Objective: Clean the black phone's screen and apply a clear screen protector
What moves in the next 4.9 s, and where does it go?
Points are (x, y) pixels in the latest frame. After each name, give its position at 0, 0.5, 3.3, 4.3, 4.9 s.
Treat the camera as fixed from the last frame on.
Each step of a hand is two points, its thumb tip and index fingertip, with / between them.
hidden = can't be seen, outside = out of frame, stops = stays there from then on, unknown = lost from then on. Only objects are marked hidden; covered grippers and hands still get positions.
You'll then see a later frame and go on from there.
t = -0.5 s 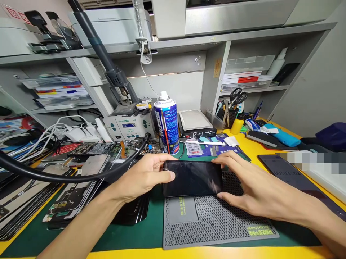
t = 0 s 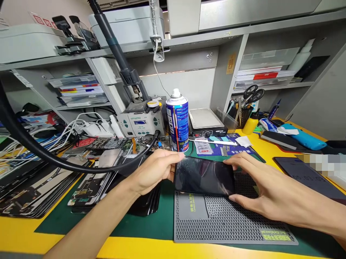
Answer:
black phone with clear screen cover: (204, 177) (203, 174) (206, 195) stops
left hand: (187, 154)/(190, 169) (187, 153)/(191, 167) (184, 209)/(186, 192) (184, 209)/(180, 193) (184, 209)/(184, 191)

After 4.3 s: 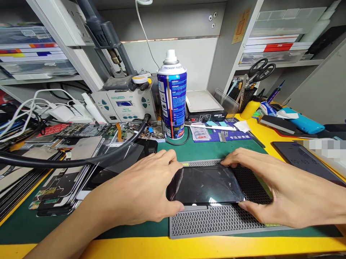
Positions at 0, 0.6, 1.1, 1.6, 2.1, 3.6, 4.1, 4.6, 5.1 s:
left hand: (180, 203)/(176, 186) (181, 203)/(180, 182) (181, 204)/(178, 184) (178, 201)/(177, 184) (175, 201)/(178, 166) (172, 197)/(178, 182) (172, 199)/(184, 173) (171, 201)/(185, 177) (172, 198)/(180, 177)

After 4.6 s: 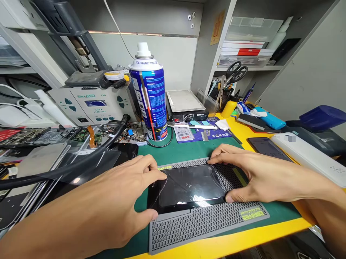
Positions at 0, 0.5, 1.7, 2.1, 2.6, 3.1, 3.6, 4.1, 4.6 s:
black phone with clear screen cover: (187, 187) (188, 188) (186, 189) (186, 189) (186, 189) (186, 188) (187, 188) (190, 190) (194, 197)
right hand: (226, 198)/(210, 165) (227, 196)/(211, 163) (230, 202)/(211, 166) (230, 201)/(210, 165) (232, 202)/(210, 165) (226, 172)/(211, 158) (212, 160)/(203, 156) (205, 178)/(202, 178) (214, 184)/(211, 182)

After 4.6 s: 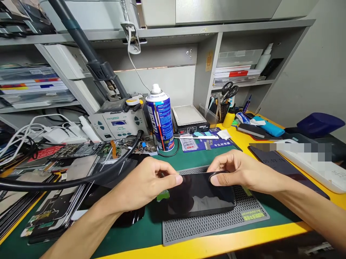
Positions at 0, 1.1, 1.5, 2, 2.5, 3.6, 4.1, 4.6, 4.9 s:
black phone with clear screen cover: (197, 194) (199, 208) (182, 182) (187, 148) (184, 167) (189, 174) (192, 165) (196, 166) (192, 177)
left hand: (186, 178)/(178, 191) (181, 186)/(174, 198) (145, 138)/(171, 168) (194, 170)/(191, 159) (197, 184)/(201, 186) (198, 184)/(199, 192) (199, 178)/(187, 167) (187, 166)/(195, 181) (197, 176)/(191, 173)
right hand: (212, 183)/(211, 183) (208, 197)/(191, 195) (222, 192)/(215, 179) (199, 184)/(208, 170) (198, 182)/(205, 190) (203, 150)/(206, 162) (200, 155)/(201, 160) (203, 154)/(206, 159) (200, 163)/(204, 169)

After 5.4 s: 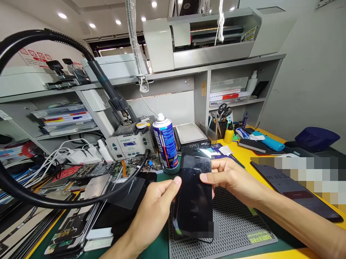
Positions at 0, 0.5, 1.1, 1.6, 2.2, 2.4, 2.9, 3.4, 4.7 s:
black phone with clear screen cover: (195, 193) (190, 205) (193, 213) (197, 214) (197, 216) (196, 215) (198, 220) (197, 216) (200, 206)
left hand: (186, 181)/(188, 195) (193, 189)/(190, 188) (196, 192)/(194, 179) (186, 178)/(194, 178) (184, 174)/(192, 178) (192, 182)/(195, 177) (193, 184)/(198, 186) (190, 180)/(195, 180) (189, 181)/(194, 187)
right hand: (199, 178)/(206, 185) (196, 190)/(202, 196) (197, 200)/(202, 203) (198, 197)/(207, 197) (197, 200)/(205, 201) (195, 200)/(197, 198) (190, 177)/(205, 186) (189, 181)/(203, 186) (192, 175)/(212, 185)

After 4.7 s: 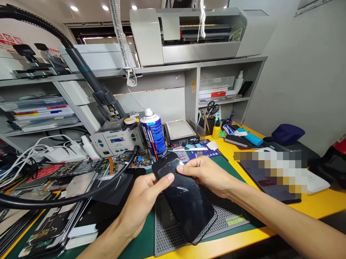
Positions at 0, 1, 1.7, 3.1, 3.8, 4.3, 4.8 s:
black phone with clear screen cover: (183, 196) (185, 191) (174, 174) stops
left hand: (174, 174)/(179, 180) (153, 170)/(163, 176) (166, 172)/(174, 171) (168, 170)/(172, 168) (165, 170)/(172, 170) (168, 173)/(170, 180) (167, 171)/(175, 180)
right hand: (177, 169)/(196, 178) (192, 175)/(198, 179) (193, 154)/(186, 157) (187, 162)/(191, 156) (197, 146)/(198, 162) (180, 172)/(180, 160) (187, 160)/(197, 168)

